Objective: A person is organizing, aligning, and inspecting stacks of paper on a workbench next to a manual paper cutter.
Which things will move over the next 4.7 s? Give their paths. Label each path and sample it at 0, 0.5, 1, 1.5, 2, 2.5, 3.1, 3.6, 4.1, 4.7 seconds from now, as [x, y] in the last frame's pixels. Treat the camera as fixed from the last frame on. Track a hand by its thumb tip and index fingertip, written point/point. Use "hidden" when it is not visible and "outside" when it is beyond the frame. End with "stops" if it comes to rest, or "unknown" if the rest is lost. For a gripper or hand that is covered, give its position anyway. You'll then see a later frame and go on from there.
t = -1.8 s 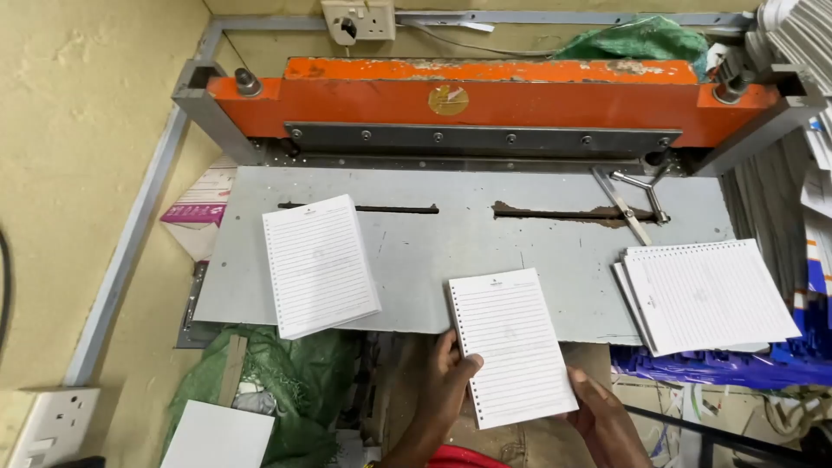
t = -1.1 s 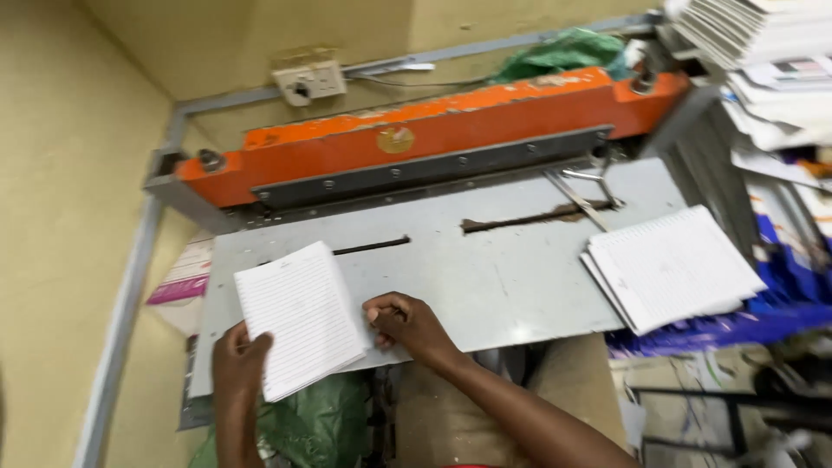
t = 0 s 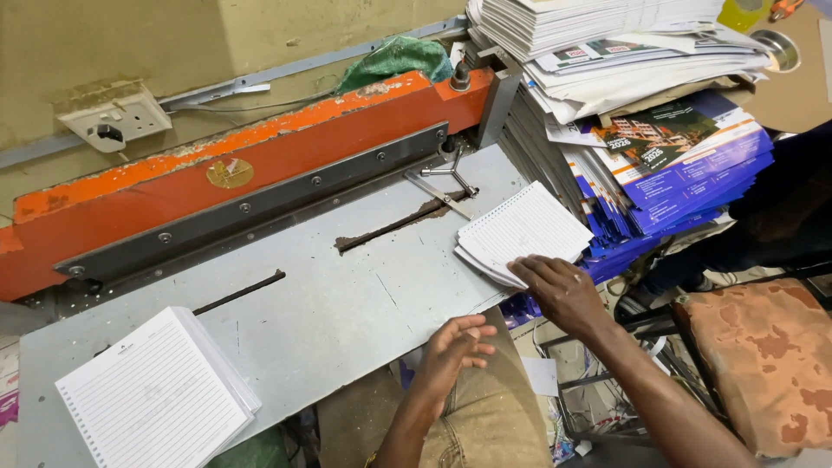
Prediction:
medium stack of punched lined paper: [524, 234] [488, 330] [395, 316] [371, 332] [349, 369] [385, 345] [363, 319] [386, 314] [382, 306] [402, 369]
left hand: [478, 330]/[486, 322] [465, 341]/[452, 319] [372, 342]/[334, 292] [332, 311]/[321, 290] [293, 333]/[299, 306] [314, 374]/[330, 343] [312, 312]/[307, 297] [318, 358]/[316, 320] [334, 324]/[309, 302] [379, 396]/[372, 366]
right hand: [528, 284]/[511, 264] [518, 370]/[516, 313] [435, 318]/[431, 251] [442, 347]/[414, 308] [418, 416]/[398, 357] [434, 334]/[427, 295] [441, 335]/[413, 285] [437, 308]/[438, 264] [426, 313]/[437, 287] [457, 358]/[438, 359]

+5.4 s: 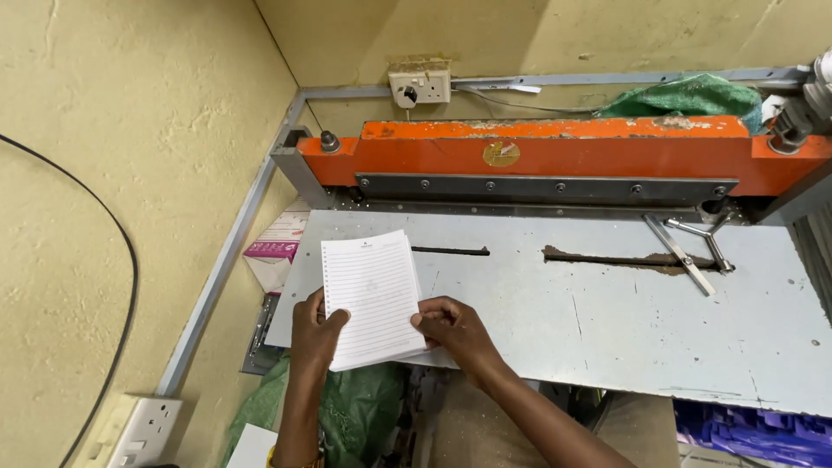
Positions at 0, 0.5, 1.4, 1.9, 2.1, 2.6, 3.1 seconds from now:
thick pile of punched lined paper: [376, 306] [376, 306] [501, 372] [567, 313] [569, 326] outside outside
left hand: [354, 310]/[339, 284] [300, 378]/[301, 367] [455, 397]/[454, 352] [540, 353]/[502, 254] [560, 399]/[546, 295] outside unknown
right hand: [412, 315]/[415, 309] [427, 221]/[411, 223] [560, 423]/[579, 350] [588, 401]/[581, 342] [592, 410]/[586, 347] outside outside

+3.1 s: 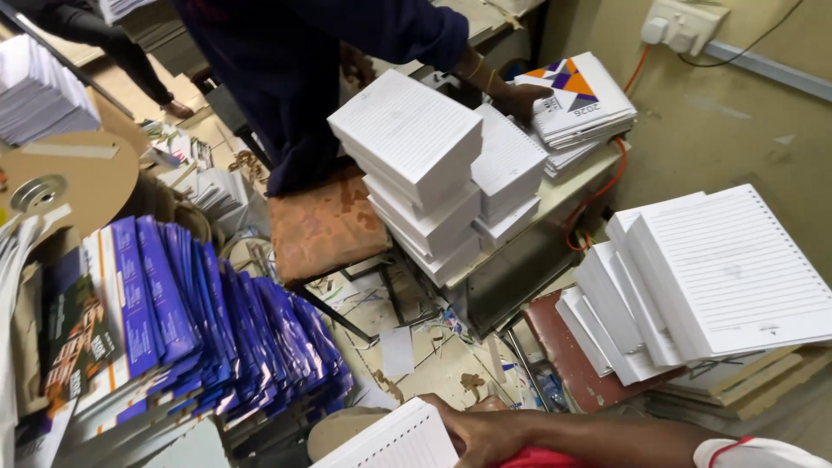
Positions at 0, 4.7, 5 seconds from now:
left hand: [592, 344]/[436, 256] outside outside
right hand: outside/[405, 409] outside outside

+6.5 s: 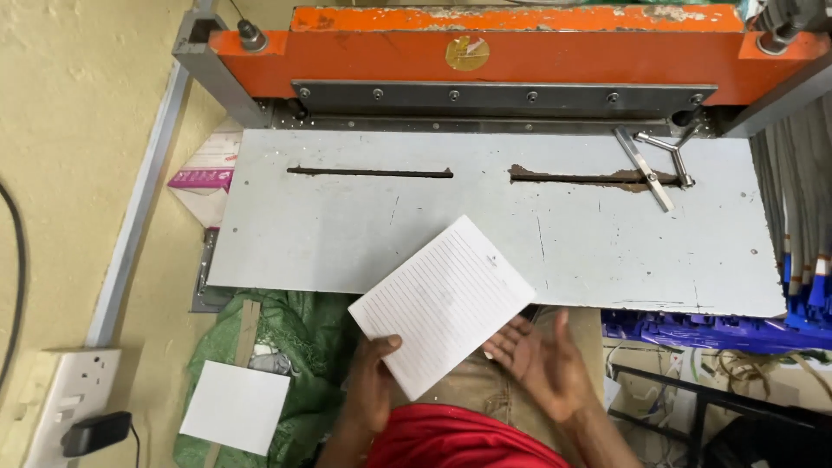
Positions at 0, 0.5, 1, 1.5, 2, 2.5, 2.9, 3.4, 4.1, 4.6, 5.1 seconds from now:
thick stack of unpunched lined paper: [441, 307] [464, 264] [465, 233] [492, 275] [489, 271] [452, 265] [409, 231] [352, 180] stops
thin batch of lined sheets: hidden hidden hidden hidden hidden hidden hidden hidden hidden [454, 255] [539, 230]
left hand: [395, 342]/[395, 320] [398, 303]/[382, 214] [424, 276]/[395, 196] [416, 272]/[383, 283] [404, 276]/[359, 233] [392, 243]/[388, 229] [353, 219]/[341, 196] [283, 173]/[287, 168] [350, 211]/[350, 209] [335, 283]/[335, 260] [494, 238]/[483, 200]
right hand: [569, 308]/[504, 309] [499, 312]/[506, 250] [497, 278]/[520, 200] [573, 286]/[585, 293] [555, 280]/[563, 297] [505, 270]/[500, 280] [473, 296]/[488, 251] [419, 219]/[417, 187] [457, 228]/[449, 213] [499, 252]/[479, 243] [573, 255]/[583, 221]

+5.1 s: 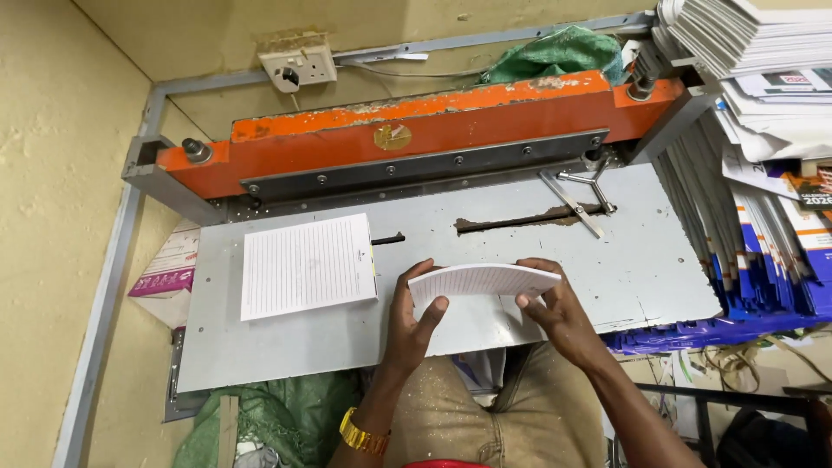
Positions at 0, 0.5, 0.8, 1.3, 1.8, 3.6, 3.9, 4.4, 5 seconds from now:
thin batch of lined sheets: [484, 282] [482, 281] [485, 243] [493, 199] [498, 192] [687, 243] [658, 262] stops
thin batch of lined sheets: hidden hidden hidden hidden hidden hidden hidden [300, 256] [475, 300]
left hand: [441, 299]/[428, 264] [443, 281]/[439, 281] [445, 239]/[439, 233] [446, 222]/[434, 213] [453, 211]/[441, 201] [334, 306]/[327, 296] [310, 298]/[311, 296] [303, 299]/[300, 296] [414, 310]/[424, 291]
right hand: [520, 298]/[523, 264] [520, 292]/[522, 288] [529, 282]/[511, 292] [524, 219]/[515, 225] [527, 207]/[517, 216] [701, 282]/[681, 295] [644, 334]/[652, 288] [328, 231]/[329, 249] [509, 301]/[506, 293]

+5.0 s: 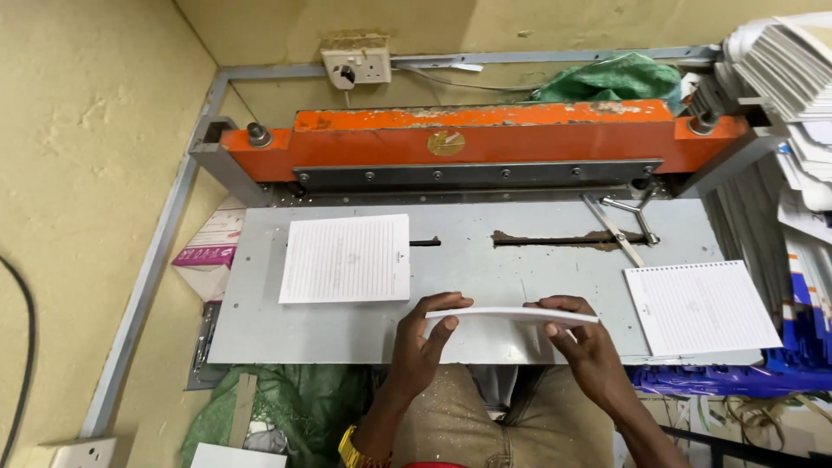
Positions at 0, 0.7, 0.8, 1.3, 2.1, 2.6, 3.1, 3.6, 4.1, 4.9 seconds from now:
thin batch of lined sheets: [511, 317] [536, 242] [537, 232] [540, 212] [539, 212] [529, 298] [550, 292] [547, 291] [547, 239] [544, 210]
left hand: [451, 318]/[461, 300] [495, 233]/[488, 231] [503, 219]/[478, 218] [493, 227]/[481, 214] [493, 223]/[480, 208] [488, 276]/[488, 267] [507, 284]/[502, 264] [504, 279]/[501, 277] [517, 227]/[492, 223] [498, 223]/[483, 213]
right hand: [545, 323]/[540, 315] [567, 275]/[554, 286] [568, 261]/[556, 269] [565, 235]/[555, 239] [587, 233]/[581, 232] [579, 315]/[571, 318] [576, 308]/[579, 291] [573, 304]/[576, 299] [579, 271]/[566, 281] [567, 234]/[561, 237]

